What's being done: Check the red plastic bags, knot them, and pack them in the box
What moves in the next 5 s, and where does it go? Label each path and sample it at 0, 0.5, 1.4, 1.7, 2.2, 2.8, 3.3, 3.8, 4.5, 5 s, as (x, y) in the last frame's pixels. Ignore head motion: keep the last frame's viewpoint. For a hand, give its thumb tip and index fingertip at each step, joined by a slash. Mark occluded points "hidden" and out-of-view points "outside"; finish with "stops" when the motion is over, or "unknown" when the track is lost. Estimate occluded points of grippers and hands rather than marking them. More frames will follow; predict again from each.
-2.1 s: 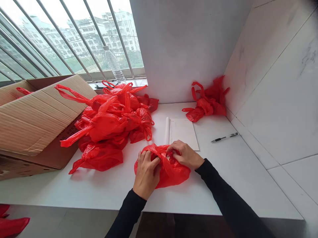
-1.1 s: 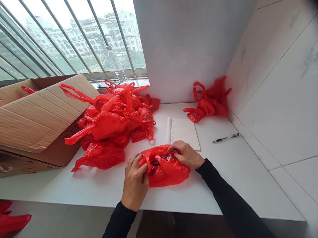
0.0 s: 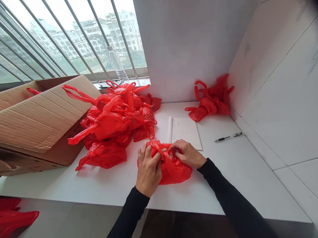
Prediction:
red plastic bag: (169, 165) (168, 166) (167, 166) (166, 166) (163, 166) (158, 128) (165, 120) (159, 125) (153, 120) (154, 114)
left hand: (156, 161)/(164, 156) (151, 162)/(160, 159) (145, 164)/(153, 165) (144, 171)/(152, 169) (141, 151)/(141, 149) (148, 90)/(156, 88) (167, 126)/(170, 112) (170, 115)/(168, 118) (159, 93)/(166, 101) (161, 106)/(159, 106)
right hand: (178, 153)/(170, 154) (178, 153)/(171, 154) (178, 153)/(170, 154) (178, 153)/(170, 154) (169, 162)/(168, 162) (178, 90)/(178, 93) (165, 109)/(165, 107) (167, 105)/(165, 101) (169, 100)/(166, 100) (158, 108)/(158, 96)

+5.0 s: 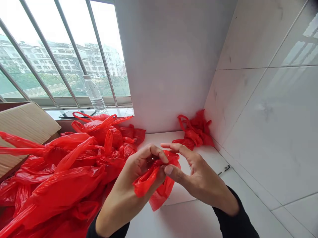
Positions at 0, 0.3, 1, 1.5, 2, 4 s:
red plastic bag: (161, 182) (165, 196) (162, 187) (169, 174) (164, 169) outside
left hand: (172, 168)/(168, 168) (150, 166)/(164, 148) (162, 158)/(158, 158) (149, 148)/(139, 163) (134, 142)/(126, 163) (150, 226)/(148, 228)
right hand: (166, 169)/(161, 147) (169, 159)/(160, 149) (175, 148)/(174, 152) (181, 144)/(180, 145) (188, 137)/(186, 138) (193, 183)/(184, 164)

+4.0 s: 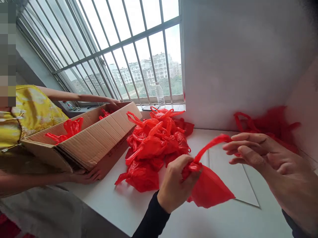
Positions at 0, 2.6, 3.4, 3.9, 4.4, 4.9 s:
red plastic bag: hidden (237, 138) (201, 166) (205, 159) (205, 160) (207, 156)
left hand: (201, 169)/(198, 171) (204, 155)/(204, 152) (198, 153)/(203, 152) (201, 155)/(204, 155) (203, 156)/(194, 147) (198, 151)/(200, 147)
right hand: (240, 150)/(234, 141) (244, 137)/(243, 139) (206, 156)/(208, 156) (215, 142)/(213, 141) (207, 155)/(205, 147) (219, 149)/(209, 144)

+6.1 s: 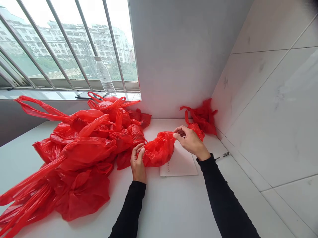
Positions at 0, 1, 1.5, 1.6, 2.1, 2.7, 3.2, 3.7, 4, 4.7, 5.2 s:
red plastic bag: (159, 150) (158, 150) (160, 154) (162, 155) (163, 162) (165, 162) (166, 164) (168, 163) (166, 165) (173, 154) (180, 148)
left hand: (144, 147)/(143, 145) (138, 147)/(139, 150) (145, 150)/(141, 147) (148, 152)/(143, 152) (154, 170)/(147, 156) (154, 168)/(143, 153) (158, 180)/(152, 166) (154, 181)/(151, 168) (154, 183)/(152, 169) (156, 148)/(157, 145) (153, 118)/(164, 119)
right hand: (174, 135)/(174, 135) (176, 131)/(176, 134) (175, 139)/(176, 132) (175, 141)/(179, 143) (187, 159)/(176, 150) (184, 154)/(179, 152) (189, 156)/(179, 148) (191, 150)/(180, 147) (186, 155)/(177, 143) (187, 129)/(176, 127) (203, 118)/(192, 122)

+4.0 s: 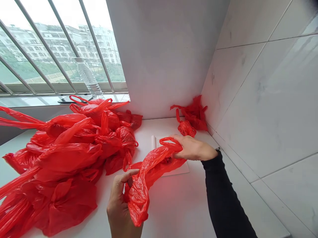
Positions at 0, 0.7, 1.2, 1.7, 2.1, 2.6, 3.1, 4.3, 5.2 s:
red plastic bag: (153, 167) (155, 156) (162, 150) (154, 149) (156, 149) (142, 163) (146, 147) (151, 163) (153, 156)
left hand: (139, 189)/(137, 174) (137, 152)/(140, 148) (131, 120)/(144, 121) (154, 130)/(155, 141) (169, 145)/(168, 148) (148, 129)/(155, 141) (158, 138)/(160, 135) (146, 135)/(144, 129) (149, 138)/(153, 124)
right hand: (174, 156)/(166, 144) (168, 129)/(160, 128) (183, 116)/(175, 122) (163, 132)/(166, 125) (158, 136)/(155, 136) (155, 136)/(156, 133) (156, 136)/(154, 133) (153, 135)/(146, 138) (158, 127)/(155, 128)

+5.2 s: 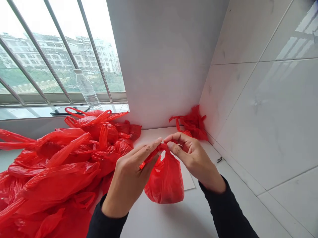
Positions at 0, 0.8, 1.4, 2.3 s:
red plastic bag: (165, 177) (158, 162) (146, 157) (159, 163)
left hand: (159, 155)/(163, 140) (139, 143)/(140, 149) (103, 140)/(95, 152) (108, 138)/(112, 152)
right hand: (169, 143)/(164, 144) (174, 137)/(170, 139) (175, 137)/(171, 140) (188, 129)/(186, 130)

